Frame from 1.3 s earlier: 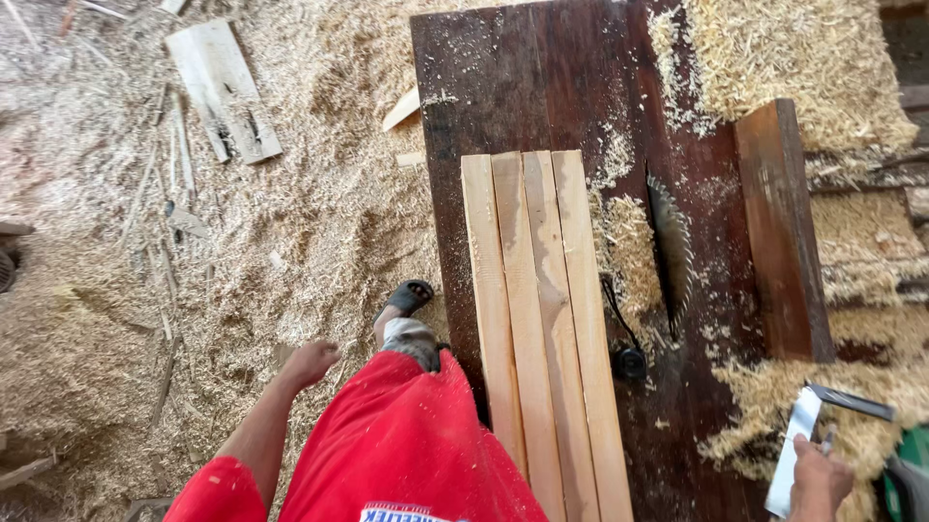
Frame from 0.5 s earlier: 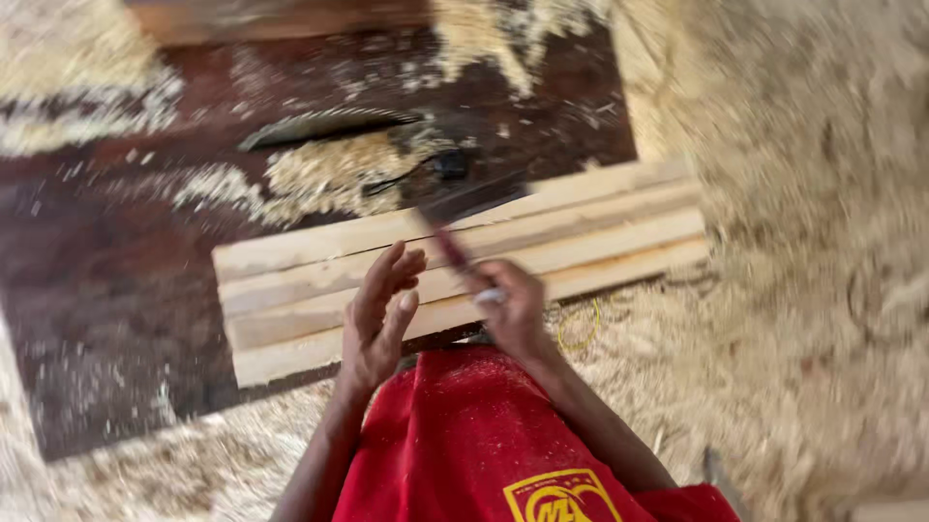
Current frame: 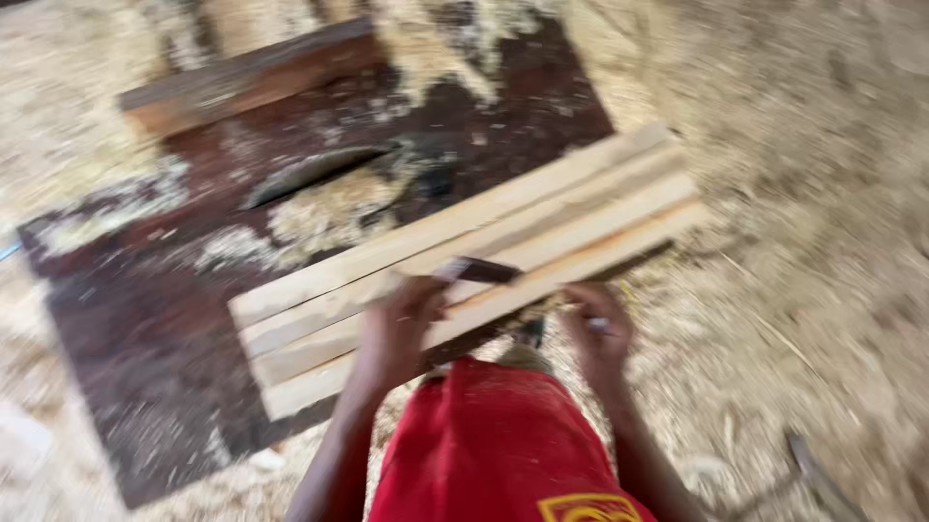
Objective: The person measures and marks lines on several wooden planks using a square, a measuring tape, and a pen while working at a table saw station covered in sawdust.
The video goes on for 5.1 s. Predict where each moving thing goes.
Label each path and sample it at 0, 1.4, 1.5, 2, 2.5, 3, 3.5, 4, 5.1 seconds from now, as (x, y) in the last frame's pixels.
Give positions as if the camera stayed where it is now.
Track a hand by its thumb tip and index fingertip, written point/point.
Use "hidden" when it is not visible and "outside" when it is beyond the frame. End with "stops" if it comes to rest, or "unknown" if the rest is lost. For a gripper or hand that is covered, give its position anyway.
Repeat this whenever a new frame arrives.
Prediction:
metal try square with black handle: (462, 270) (628, 215) (640, 204) (643, 196) stops
white pen: (597, 323) (688, 274) (693, 266) (699, 254) (701, 252) (748, 222) (675, 160) (683, 191) (710, 252)
left hand: (437, 300)/(445, 283) (641, 311)/(648, 234) (630, 300)/(645, 231) (651, 285)/(656, 216) stops
right hand: (563, 311)/(568, 289) (659, 265)/(652, 267) (665, 261)/(656, 264) (671, 250)/(661, 257) (674, 247)/(664, 255) (751, 191)/(714, 207) (656, 144)/(645, 137) (668, 178)/(659, 175) (687, 236)/(681, 240)

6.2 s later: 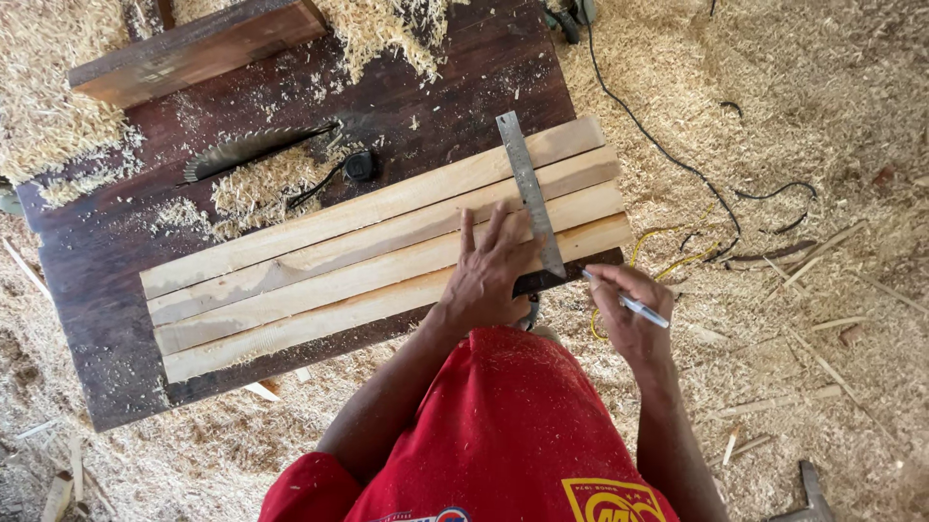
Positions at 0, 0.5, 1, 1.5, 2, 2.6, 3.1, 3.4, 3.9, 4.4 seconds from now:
metal try square with black handle: (536, 206) (500, 216) (257, 283) (242, 329) (193, 331) (172, 342) (179, 339) (182, 338) (196, 353) (181, 333)
white pen: (630, 302) (659, 295) (664, 248) (438, 226) (389, 230) (343, 263) (300, 271) (208, 303) (165, 312) (116, 233)
left hand: (515, 301)/(537, 239) (482, 300)/(478, 267) (260, 356)/(260, 347) (299, 377)/(294, 372) (262, 366)/(261, 362) (242, 363)/(253, 357) (246, 358)/(260, 351) (248, 355)/(264, 348) stops
right hand: (599, 276)/(591, 276) (632, 276)/(622, 268) (654, 235)/(639, 231) (423, 221)/(415, 220) (371, 221)/(367, 223) (326, 256)/(320, 256) (288, 272)/(285, 265) (207, 320)/(212, 320) (177, 340)/(189, 331) (133, 257)/(141, 255)

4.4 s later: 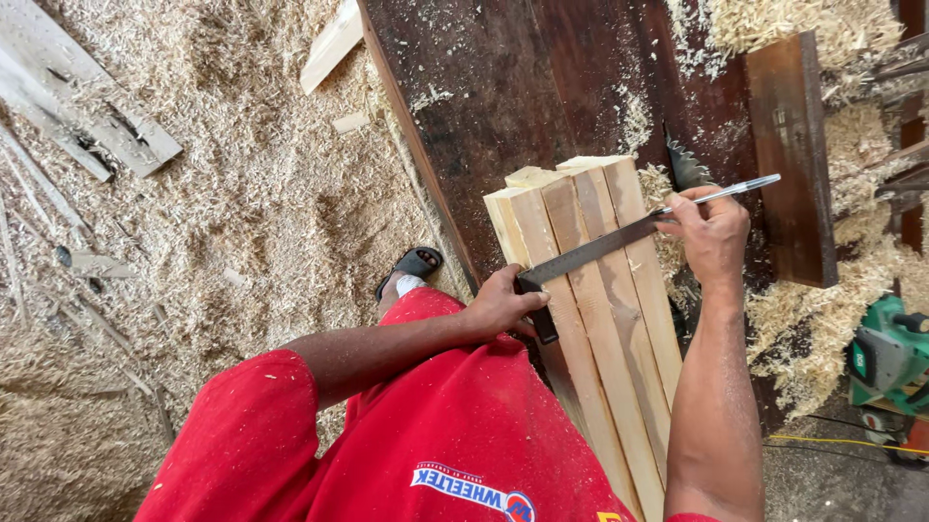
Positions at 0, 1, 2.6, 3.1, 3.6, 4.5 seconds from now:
metal try square with black handle: (592, 249) (569, 327) (568, 92) stops
white pen: (714, 196) (664, 351) outside outside (627, 517) outside
black tape measure with yellow blade: (677, 326) (677, 326) (677, 326) (673, 321) (690, 462) (512, 109)
left hand: (546, 296)/(535, 283) (541, 348)/(539, 334) (713, 245)/(738, 223) (654, 329)/(680, 320) (705, 472)/(688, 465) (524, 140)/(521, 129)
right hand: (676, 196)/(673, 197) (639, 343)/(638, 332) outside outside (628, 513)/(612, 498) outside

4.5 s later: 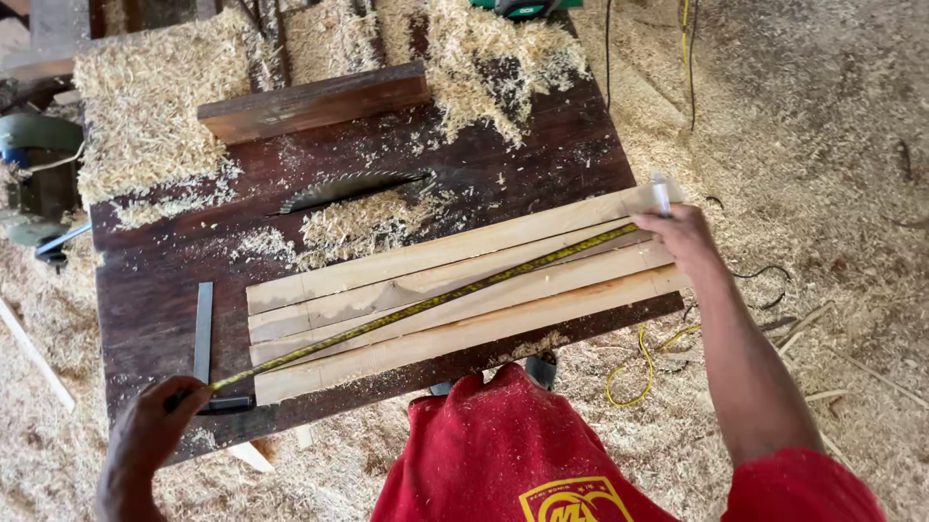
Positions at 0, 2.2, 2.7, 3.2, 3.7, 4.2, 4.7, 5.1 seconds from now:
white pen: (662, 197) hidden hidden (663, 196) (492, 260) (466, 232) (461, 187) (520, 165)
black tape measure with yellow blade: (177, 399) (201, 328) (204, 330) (216, 329) (473, 275) (457, 247) (464, 192) (525, 179)
left hand: (203, 391)/(204, 384) (221, 328)/(202, 328) (228, 329)/(206, 329) (240, 315)/(228, 315) (458, 265)/(437, 246) (429, 274)/(411, 228) (354, 323)/(303, 292) (228, 386)/(200, 414)

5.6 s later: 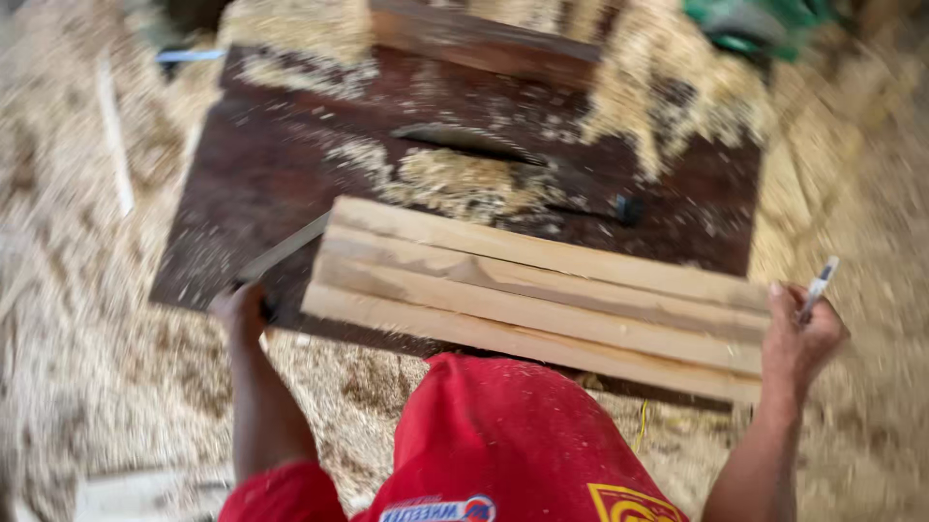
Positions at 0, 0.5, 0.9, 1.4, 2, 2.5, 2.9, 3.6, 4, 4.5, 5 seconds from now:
metal try square with black handle: (280, 252) (175, 229) (540, 135) (743, 307) (737, 289) (743, 290) (736, 290) (738, 291) (737, 289) (782, 287) (796, 337)
white pen: (816, 290) (877, 447) (883, 491) (864, 469) (878, 405) (867, 408) (847, 391) (823, 346) (819, 350) outside (785, 420)
left hand: (252, 282)/(248, 285) (166, 206)/(184, 209) (525, 200)/(543, 163) (703, 306)/(712, 289) (700, 293)/(707, 276) (705, 290)/(707, 278) (698, 289)/(701, 277) (697, 291)/(699, 278) (696, 291)/(698, 278) (734, 295)/(742, 264) (779, 354)/(767, 356)
right hand: (776, 297)/(779, 299) (845, 427)/(832, 432) (860, 475)/(835, 467) (847, 456)/(827, 452) (886, 399)/(841, 384) (876, 384)/(848, 373) (827, 357)/(827, 355) (809, 322)/(808, 317) (806, 326)/(801, 322) outside (764, 416)/(749, 414)

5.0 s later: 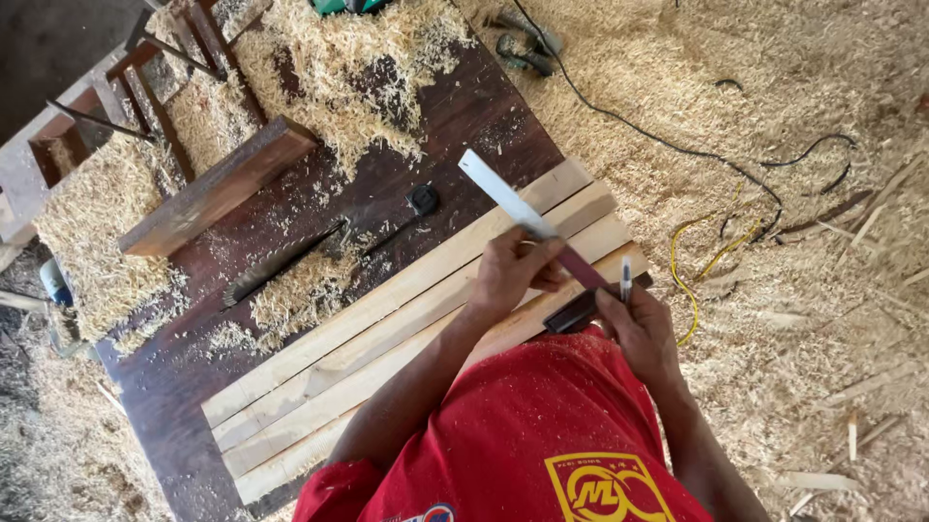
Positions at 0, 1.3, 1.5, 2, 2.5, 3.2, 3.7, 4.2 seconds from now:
metal try square with black handle: (540, 228) (578, 233) stops
white pen: (626, 283) (657, 286) (659, 277) (607, 185) (608, 207) (645, 260) (662, 283) (685, 294)
left hand: (552, 247)/(556, 250) (590, 339)/(593, 261) (592, 339)/(596, 258) (596, 343)/(591, 249) (597, 346)/(593, 248) (596, 343)/(591, 246) (592, 338)/(592, 248) (593, 336)/(591, 245)
right hand: (603, 296)/(597, 302) (626, 293)/(612, 294) (653, 283)/(639, 296) (583, 169)/(578, 166) (580, 198)/(575, 191) (613, 248)/(610, 240) (630, 272)/(625, 265) (652, 308)/(660, 318)

